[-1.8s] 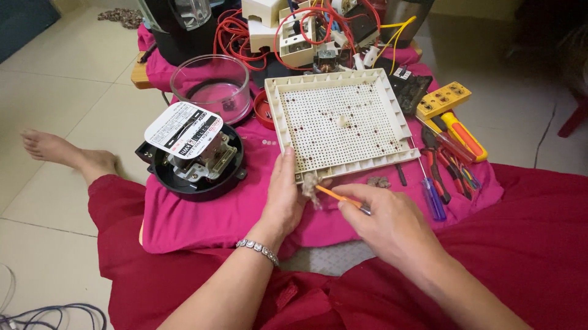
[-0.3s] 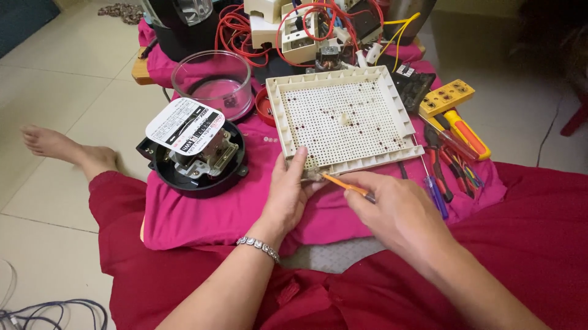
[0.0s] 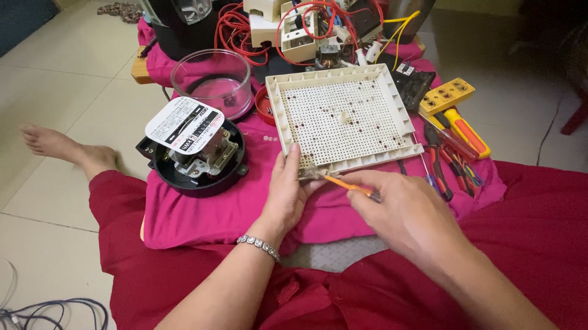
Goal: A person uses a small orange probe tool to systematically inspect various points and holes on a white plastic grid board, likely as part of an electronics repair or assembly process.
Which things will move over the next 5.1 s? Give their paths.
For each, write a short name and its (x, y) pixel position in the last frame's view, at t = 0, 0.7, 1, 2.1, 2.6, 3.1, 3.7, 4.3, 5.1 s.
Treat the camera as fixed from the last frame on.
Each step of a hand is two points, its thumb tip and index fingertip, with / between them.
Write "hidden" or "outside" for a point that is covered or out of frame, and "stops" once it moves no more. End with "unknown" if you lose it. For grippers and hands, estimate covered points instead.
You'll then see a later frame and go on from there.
white perforated plastic board: (343, 120) (346, 107) (340, 112) (337, 109) (348, 112) (341, 110) (331, 108) (338, 112) (313, 95)
small orange screwdriver probe: (349, 186) (321, 185) (333, 186) (320, 184) (326, 184) (340, 179) (327, 183) (330, 178) (324, 190)
right hand: (358, 197)/(347, 187) (326, 192)/(318, 186) (341, 195)/(333, 189) (326, 193)/(317, 186) (335, 196)/(324, 183) (352, 190)/(340, 178) (332, 195)/(323, 183) (339, 186)/(332, 181) (334, 192)/(322, 190)

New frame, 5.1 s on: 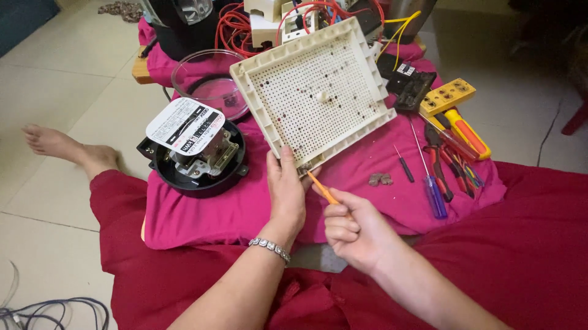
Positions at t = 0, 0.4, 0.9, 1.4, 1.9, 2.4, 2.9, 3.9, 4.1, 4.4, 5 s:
white perforated plastic board: (314, 95) (320, 100) (331, 104) (312, 97) (332, 107) (329, 104) (338, 110) (329, 106) stops
small orange screwdriver probe: (325, 191) (317, 184) (317, 174) (329, 180) (317, 176) (317, 174) (326, 183) (349, 142) (364, 142) (347, 142) (341, 158)
small grey wad of lint: (303, 170) (303, 172) (310, 173) (305, 165) (310, 175) (308, 172) (308, 176) (330, 160) (345, 156) (329, 159) (322, 166)
right hand: (335, 192)/(324, 190) (325, 188)/(319, 176) (329, 189)/(318, 182) (333, 177)/(346, 189) (335, 188)/(322, 182) (336, 186)/(323, 182) (337, 182)/(322, 176) (338, 154)/(342, 162) (354, 156)/(359, 164) (337, 155)/(339, 162) (337, 167)/(336, 162)

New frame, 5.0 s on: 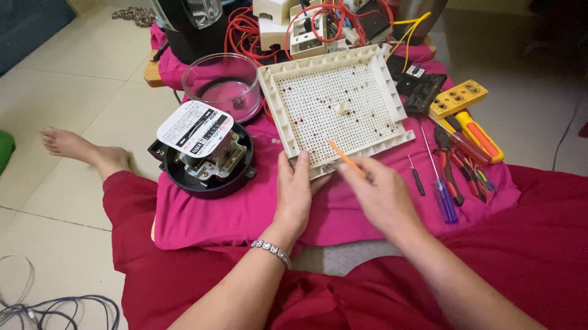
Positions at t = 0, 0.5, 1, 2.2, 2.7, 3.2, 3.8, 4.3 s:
small orange screwdriver probe: (348, 160) (346, 174) (341, 185) (342, 187) (342, 186) (345, 185) (343, 175) (354, 180)
left hand: (301, 152)/(298, 148) (317, 159)/(303, 147) (311, 159)/(306, 151) (309, 159)/(304, 152) (310, 160)/(305, 153) (307, 156)/(302, 151) stops
right hand: (345, 170)/(343, 165) (363, 189)/(350, 177) (346, 196)/(340, 188) (354, 198)/(346, 190) (350, 197)/(341, 189) (354, 197)/(346, 190) (353, 186)/(345, 179) (370, 193)/(362, 183)

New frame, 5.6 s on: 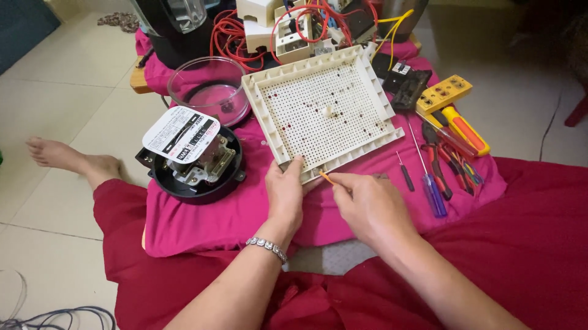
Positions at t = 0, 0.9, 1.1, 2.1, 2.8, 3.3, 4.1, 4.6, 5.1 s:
small orange screwdriver probe: (329, 180) (333, 179) (339, 176) (335, 174) (334, 175) (335, 176) (345, 180) (343, 177) (332, 179)
right hand: (340, 191)/(330, 181) (345, 190)/(337, 183) (350, 187)/(342, 180) (343, 185)/(331, 177) (342, 183)/(333, 176) (344, 185)/(335, 178) (356, 188)/(343, 181) (356, 186)/(345, 179) (346, 191)/(336, 182)

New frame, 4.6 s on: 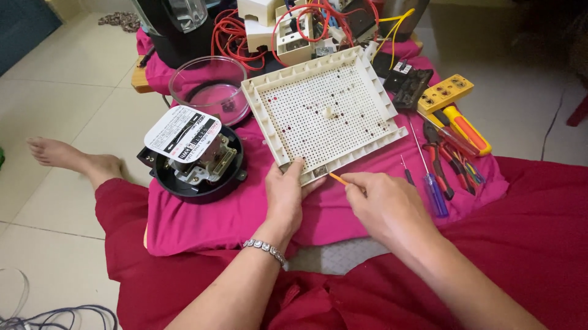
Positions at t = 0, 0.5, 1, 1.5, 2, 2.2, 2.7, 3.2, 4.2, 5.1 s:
white perforated plastic board: (324, 113) (329, 116) (328, 113) (323, 112) (335, 116) (323, 111) (332, 117) (333, 116) (322, 108) (315, 105)
small orange screwdriver probe: (342, 181) (330, 183) (332, 182) (336, 181) (340, 179) (335, 177) (341, 180) (338, 181) (336, 155) (366, 154)
small grey wad of lint: (320, 171) (319, 175) (321, 173) (319, 172) (320, 175) (317, 171) (318, 177) (317, 176) (324, 171) (348, 165)
left hand: (298, 159)/(294, 155) (299, 159)/(296, 157) (300, 159)/(296, 156) (298, 158)/(295, 155) (299, 159)/(297, 156) (296, 158)/(293, 155) (298, 159)/(295, 155) (298, 158)/(294, 154) (296, 155)/(291, 153) (305, 159)/(283, 150)
right hand: (354, 189)/(343, 182) (344, 194)/(335, 185) (344, 192)/(335, 184) (349, 190)/(341, 182) (356, 184)/(344, 180) (347, 188)/(340, 179) (354, 184)/(339, 181) (352, 191)/(340, 181) (329, 172)/(332, 164) (359, 168)/(359, 165)

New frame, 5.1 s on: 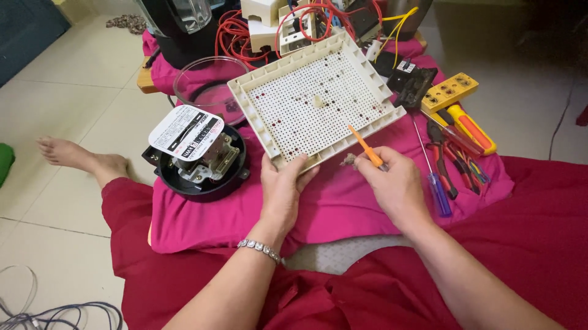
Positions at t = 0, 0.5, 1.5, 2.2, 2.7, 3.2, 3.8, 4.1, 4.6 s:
white perforated plastic board: (316, 101) (316, 108) (318, 103) (359, 169) (347, 162) (350, 117) (356, 130) (353, 191) (349, 186)
small orange screwdriver probe: (367, 149) (412, 124) (348, 120) (330, 131) (332, 143) (335, 139) (305, 164) (315, 161) (333, 150)
small grey wad of lint: (349, 160) (386, 142) (337, 140) (326, 156) (329, 169) (327, 164) (306, 182) (313, 185) (326, 176)
left hand: (306, 155)/(284, 146) (255, 133)/(262, 135) (273, 129)/(274, 129) (261, 124)/(285, 142) (272, 138)/(279, 149) (258, 146)/(269, 139) (254, 139)/(274, 135) (282, 116)/(286, 135) (297, 153)/(296, 138)
right hand: (361, 164)/(360, 161) (396, 145)/(398, 143) (340, 135)/(344, 133) (320, 149)/(325, 151) (327, 159)/(328, 160) (328, 156)/(331, 151) (308, 178)/(309, 169) (309, 178)/(312, 179) (325, 163)/(326, 165)

